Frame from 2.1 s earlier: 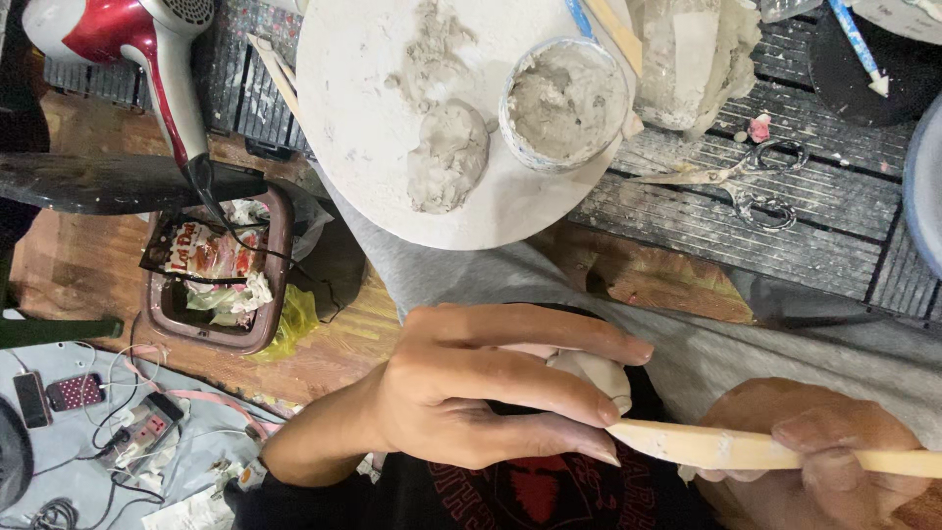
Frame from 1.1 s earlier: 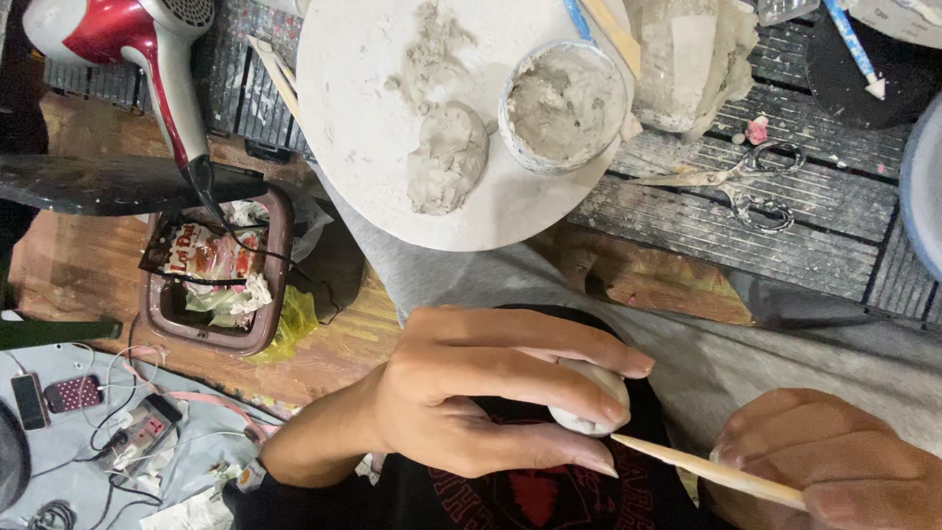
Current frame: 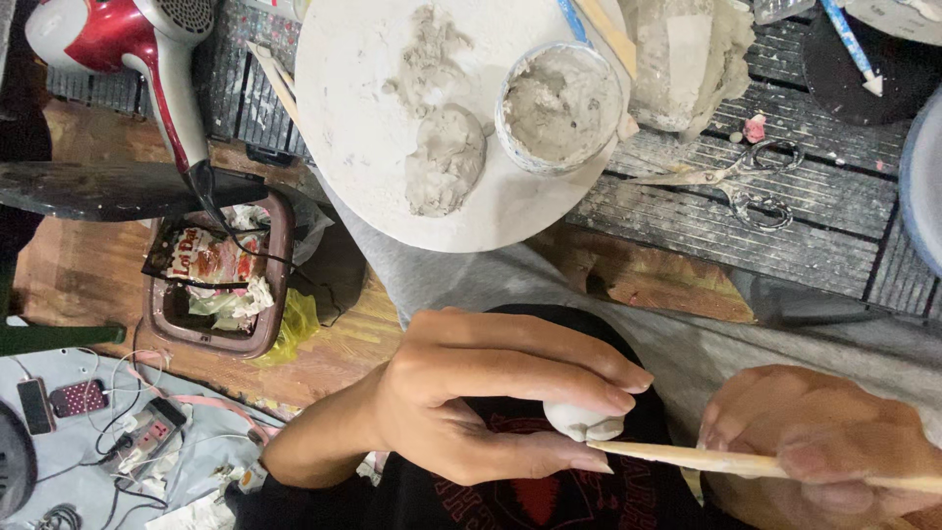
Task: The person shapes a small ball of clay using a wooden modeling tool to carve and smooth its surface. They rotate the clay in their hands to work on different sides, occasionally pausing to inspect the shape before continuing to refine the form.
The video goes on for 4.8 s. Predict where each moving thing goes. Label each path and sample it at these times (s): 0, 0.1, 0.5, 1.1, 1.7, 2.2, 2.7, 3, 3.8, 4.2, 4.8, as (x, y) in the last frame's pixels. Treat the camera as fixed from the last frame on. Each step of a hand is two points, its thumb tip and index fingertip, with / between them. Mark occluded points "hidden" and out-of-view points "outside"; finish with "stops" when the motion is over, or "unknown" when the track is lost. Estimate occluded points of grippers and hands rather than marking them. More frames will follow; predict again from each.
small grey clay ball: (583, 409) (583, 410) (574, 391) (567, 371) (570, 381) (570, 385) (578, 399) (578, 407) (578, 403) (578, 405) (581, 395)
wooden modeling knife: (768, 465) (769, 460) (809, 424) (706, 464) (721, 473) (689, 467) (778, 433) (772, 434) (771, 428) (753, 395) (809, 436)
left hand: (586, 462)/(611, 395) (585, 463)/(608, 394) (566, 438)/(604, 375) (553, 414)/(585, 349) (556, 430)/(591, 351) (568, 437)/(595, 372) (575, 451)/(601, 397) (578, 457)/(613, 406) (581, 455)/(608, 424) (578, 456)/(605, 433) (570, 435)/(595, 377)
right hand: (849, 506)/(783, 469) (851, 472)/(791, 439) (876, 443)/(826, 412) (719, 502)/(711, 480) (750, 515)/(741, 486) (727, 510)/(719, 463) (840, 451)/(796, 423) (836, 432)/(791, 406) (831, 429)/(798, 407) (808, 385)/(762, 374) (897, 458)/(836, 428)

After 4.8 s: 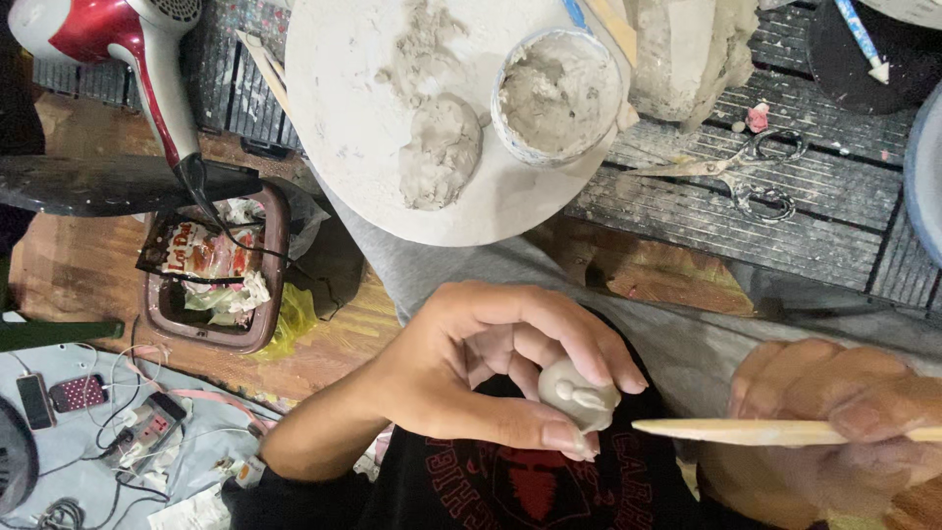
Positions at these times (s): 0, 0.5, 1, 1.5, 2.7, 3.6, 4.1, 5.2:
small grey clay ball: (578, 393) (581, 387) (587, 372) (587, 368) (585, 363) (585, 357) (580, 356) (578, 367)
wooden modeling knife: (810, 431) (781, 427) (795, 431) (785, 424) (804, 395) (789, 389) (778, 404) (774, 392)
left hand: (568, 434)/(593, 375) (570, 425)/(593, 369) (578, 420)/(594, 350) (584, 420)/(601, 362) (580, 405)/(599, 354) (582, 395)/(600, 348) (582, 397)/(601, 347) (585, 409)/(602, 367)
right hand: (899, 453)/(837, 423) (871, 445)/(830, 404) (811, 413)/(821, 446) (778, 398)/(732, 376) (886, 413)/(811, 372) (900, 401)/(811, 358) (845, 416)/(811, 387) (855, 396)/(809, 381)

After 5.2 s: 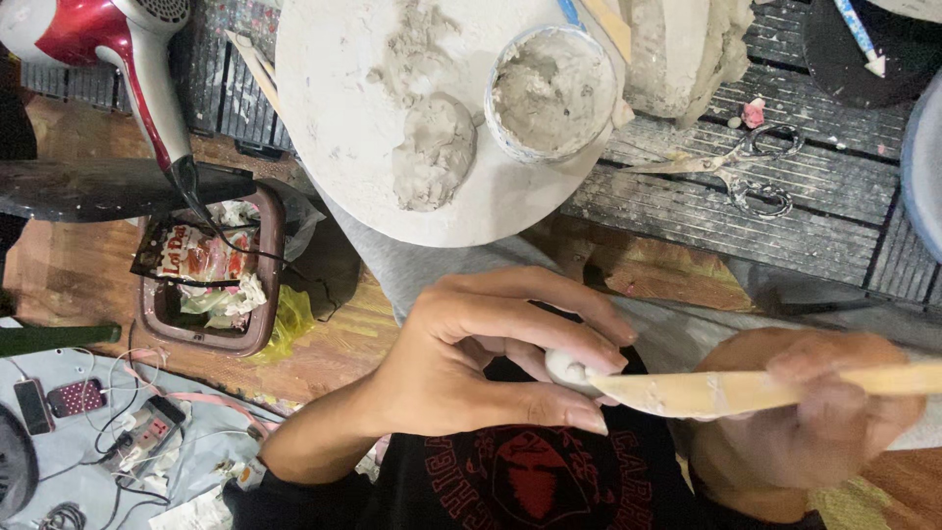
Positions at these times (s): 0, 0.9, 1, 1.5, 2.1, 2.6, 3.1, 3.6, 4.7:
small grey clay ball: (575, 368) (578, 381) (578, 382) (579, 379) (573, 394) (575, 361) (579, 349) (578, 358) (584, 377)
wooden modeling knife: (773, 389) (777, 389) (778, 385) (793, 375) (775, 385) (793, 385) (754, 413) (763, 412) (752, 459)
left hand: (583, 410)/(600, 367) (577, 425)/(600, 378) (578, 426)/(600, 378) (580, 419)/(604, 368) (576, 445)/(597, 404) (559, 396)/(593, 353) (562, 363)/(587, 349) (560, 383)/(592, 352) (570, 434)/(597, 361)
right hand: (854, 392)/(808, 377) (852, 389)/(808, 366) (850, 384)/(804, 361) (866, 359)/(801, 358) (837, 377)/(780, 360) (878, 399)/(816, 371) (842, 420)/(792, 391) (843, 429)/(805, 408) (836, 481)/(785, 442)

